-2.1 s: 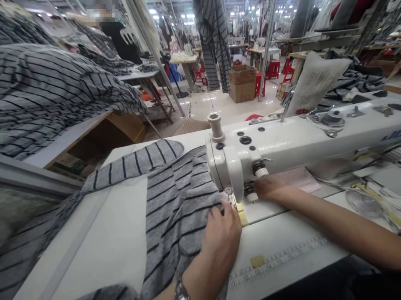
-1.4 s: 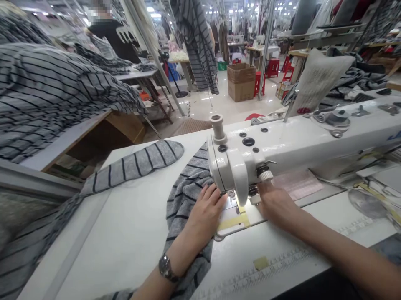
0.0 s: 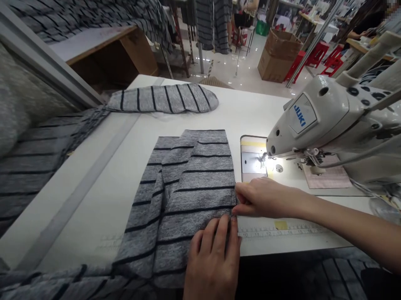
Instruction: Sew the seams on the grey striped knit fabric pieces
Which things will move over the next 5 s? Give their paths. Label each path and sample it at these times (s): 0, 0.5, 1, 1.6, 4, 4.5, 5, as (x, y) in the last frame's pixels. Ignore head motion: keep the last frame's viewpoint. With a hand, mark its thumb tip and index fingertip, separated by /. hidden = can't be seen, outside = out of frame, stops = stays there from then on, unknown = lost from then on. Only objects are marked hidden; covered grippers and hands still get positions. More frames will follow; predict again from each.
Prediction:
grey striped knit garment: (187, 196) (186, 196) (205, 249) (190, 219) (329, 271) (326, 281) outside
left hand: (233, 242)/(236, 222) (224, 243)/(236, 224) (229, 198)/(233, 190) (232, 222)/(239, 208) (282, 246)/(264, 223) (285, 221)/(255, 216) (328, 272)/(287, 260)
right hand: (234, 211)/(243, 204) (234, 212)/(244, 201) (267, 276)/(268, 277) (240, 198)/(248, 196) (382, 272)/(373, 274) (375, 252)/(368, 254) outside

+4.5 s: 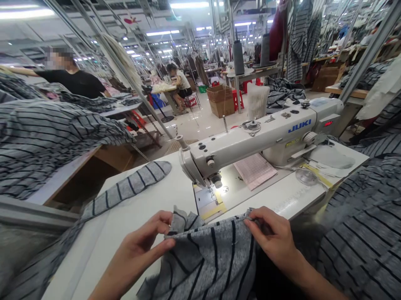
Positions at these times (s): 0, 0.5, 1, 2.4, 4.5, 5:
grey striped knit garment: (210, 258) (193, 284) (188, 264) (240, 212) (169, 217) (185, 230)
left hand: (174, 236)/(166, 243) (168, 251)/(153, 257) (174, 230)/(170, 227) (205, 207)/(211, 204) (212, 205)/(210, 192) (160, 209)/(159, 220)
right hand: (250, 221)/(249, 224) (249, 232)/(254, 238) (236, 224)/(245, 229) (248, 175)/(248, 176) unknown

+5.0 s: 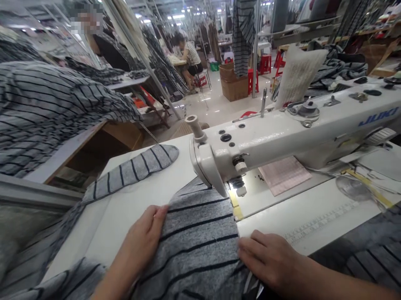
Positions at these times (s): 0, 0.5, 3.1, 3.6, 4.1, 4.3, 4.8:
grey striped knit garment: (194, 242) (208, 237) (182, 201) (178, 198) (180, 210) (176, 213) (180, 214)
small metal thread snips: (253, 284) hidden hidden (237, 215) (237, 210) (237, 211) (247, 221)
right hand: (251, 259)/(241, 258) (252, 260)/(246, 260) (235, 219)/(229, 223) (233, 203)/(226, 204) (240, 204)/(228, 202) (240, 204)/(227, 203) (239, 212)/(232, 208)

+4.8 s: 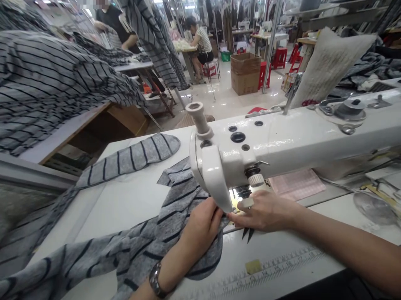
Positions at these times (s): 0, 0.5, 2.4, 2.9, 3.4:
grey striped knit garment: (175, 217) (177, 212) (171, 204) (178, 195) (173, 197)
small metal thread snips: (249, 232) (252, 223) hidden hidden hidden
left hand: (220, 206)/(223, 209) (221, 220)/(231, 221) (212, 202)/(221, 200) (215, 206)/(224, 203) (209, 200)/(220, 197)
right hand: (241, 220)/(233, 214) (240, 218)/(241, 212) (247, 197)/(244, 199) (252, 203)/(246, 208) (248, 198)/(239, 199)

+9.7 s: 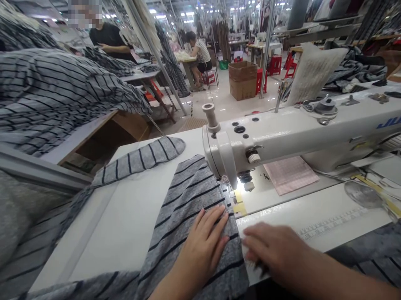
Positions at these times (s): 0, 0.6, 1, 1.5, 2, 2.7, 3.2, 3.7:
grey striped knit garment: (185, 217) (185, 198) (185, 193) (184, 191) (187, 203) (186, 205) (182, 182) (176, 192)
small metal thread snips: (262, 268) hidden hidden hidden (254, 216) (257, 216) hidden hidden
left hand: (223, 235)/(230, 218) (223, 212)/(229, 199) (223, 203)/(229, 193) (226, 209)/(231, 201) (226, 215)/(226, 219) (229, 224)/(239, 217) (225, 197)/(228, 193) (182, 207)/(194, 212)
right hand: (246, 244)/(241, 242) (256, 185)/(250, 189) (260, 182)/(252, 187) (259, 188)/(251, 191) (250, 206)/(240, 206) (250, 207)/(243, 208) (252, 196)/(245, 199) (258, 217)/(249, 221)

